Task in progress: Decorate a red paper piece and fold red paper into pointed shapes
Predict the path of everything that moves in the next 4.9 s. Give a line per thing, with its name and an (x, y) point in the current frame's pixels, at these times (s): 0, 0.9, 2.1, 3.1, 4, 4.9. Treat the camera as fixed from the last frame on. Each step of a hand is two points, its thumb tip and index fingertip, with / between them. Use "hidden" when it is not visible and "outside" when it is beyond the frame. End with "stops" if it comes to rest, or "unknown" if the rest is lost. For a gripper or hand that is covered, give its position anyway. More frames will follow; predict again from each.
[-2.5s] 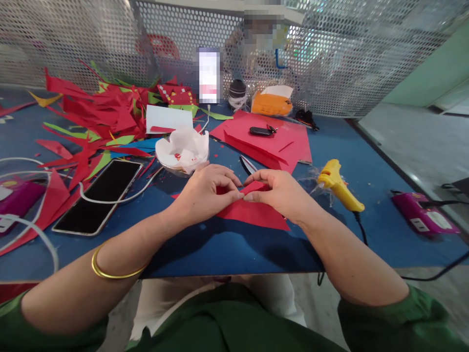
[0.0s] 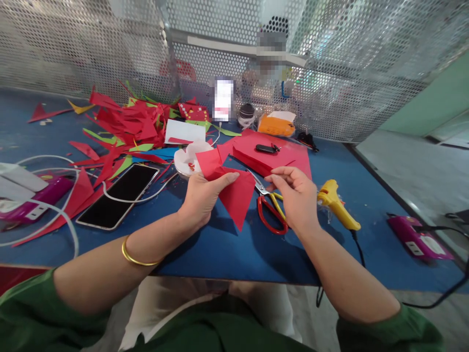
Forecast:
folded red paper piece: (231, 186) (231, 189) (237, 199) stops
left hand: (241, 174)/(235, 171) (247, 179)/(241, 177) (254, 189)/(249, 189) (254, 194)/(249, 198) (254, 198)/(251, 197) (251, 187)/(242, 202)
right hand: (271, 175)/(272, 173) (266, 175)/(264, 185) (254, 189)/(255, 197) stops

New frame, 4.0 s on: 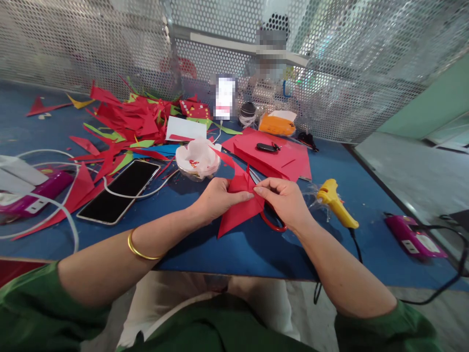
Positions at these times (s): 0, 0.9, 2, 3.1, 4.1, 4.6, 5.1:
folded red paper piece: (239, 198) (240, 196) (238, 196) (238, 193) (237, 186) (259, 163) (260, 169)
left hand: (255, 195)/(252, 194) (252, 184)/(243, 199) (255, 196)/(247, 197) (247, 172)/(246, 183) (246, 186)/(246, 183) (256, 177)/(259, 188) (248, 183)/(247, 183)
right hand: (253, 188)/(254, 194) (254, 188)/(254, 193) (252, 188)/(253, 193) (251, 190)/(251, 195) (256, 183)/(258, 184) (265, 174)/(266, 173) (256, 184)/(261, 175)

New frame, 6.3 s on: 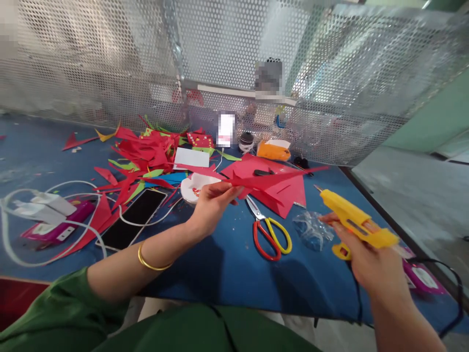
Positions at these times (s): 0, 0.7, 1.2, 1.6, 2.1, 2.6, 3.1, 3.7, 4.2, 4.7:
folded red paper piece: (258, 182) (242, 182) (242, 184) (243, 185) (242, 185) (242, 186) (242, 185) (241, 184) stops
yellow hot glue gun: (353, 220) (272, 224) (270, 229) stops
left hand: (244, 187)/(240, 190) (233, 190)/(234, 193) (234, 192)/(234, 195) (234, 193)/(235, 197) (234, 195)/(233, 198) (234, 195)/(233, 198) (234, 195)/(232, 201) (235, 194)/(232, 202) stops
right hand: (337, 224)/(333, 220) (256, 230)/(254, 227) (253, 232)/(255, 234) (254, 234)/(257, 238) (254, 232)/(258, 236) (253, 233)/(258, 238) stops

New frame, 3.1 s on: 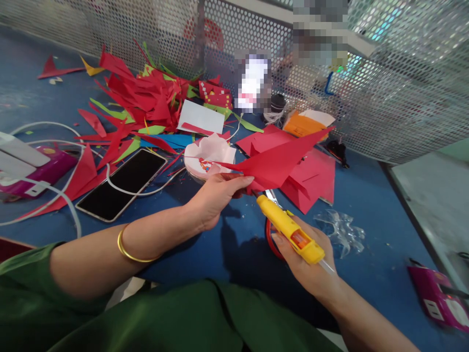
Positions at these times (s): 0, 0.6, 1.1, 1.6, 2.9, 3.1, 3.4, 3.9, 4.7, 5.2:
right hand: (272, 232)/(280, 240) (271, 232)/(282, 239) (273, 231)/(281, 237) (273, 233)/(282, 240) (273, 231)/(284, 241) (274, 232)/(282, 240) (273, 233)/(282, 241) (273, 232)/(284, 243) (274, 231)/(284, 239) (317, 220)/(311, 213)

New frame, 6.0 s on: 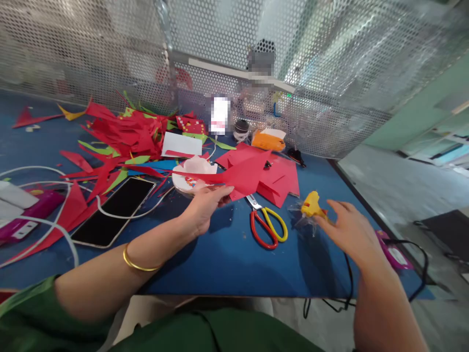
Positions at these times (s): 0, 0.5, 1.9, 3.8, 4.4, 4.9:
folded red paper piece: (239, 177) (246, 179) (250, 185) (240, 197) (241, 210) (246, 205)
left hand: (236, 186)/(230, 196) (236, 188)/(235, 196) (246, 194)/(239, 196) (242, 210)/(235, 211) (239, 230)/(220, 220) (243, 221)/(221, 217)
right hand: (314, 212)/(318, 202) (245, 191)/(251, 184) (244, 198)/(246, 191) (291, 169)/(274, 178) (246, 198)/(248, 206) (249, 194)/(251, 202)

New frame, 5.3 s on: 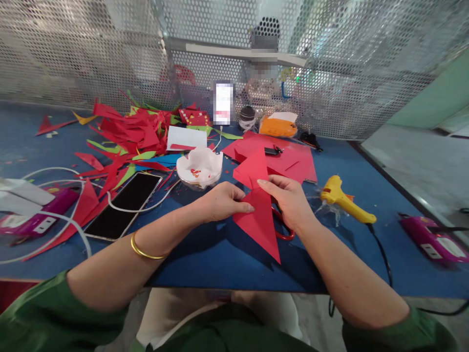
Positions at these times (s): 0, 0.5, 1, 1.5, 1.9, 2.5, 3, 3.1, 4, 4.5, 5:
folded red paper piece: (257, 198) (261, 195) (259, 194) (259, 195) (260, 193) (261, 193) (260, 192) (259, 193) (250, 203) (250, 201) (238, 198)
left hand: (256, 209)/(234, 212) (260, 207)/(236, 211) (258, 206)/(252, 210) (260, 206)/(254, 210) unknown
right hand: (257, 181)/(259, 188) (259, 182)/(260, 177) (261, 181)/(263, 178) (260, 181)/(262, 178) (261, 180)/(263, 176) (263, 179)/(265, 178) (262, 179)/(264, 178) (261, 180)/(264, 179) (259, 179)/(261, 181) (264, 176)/(273, 184) (289, 221)/(278, 205)

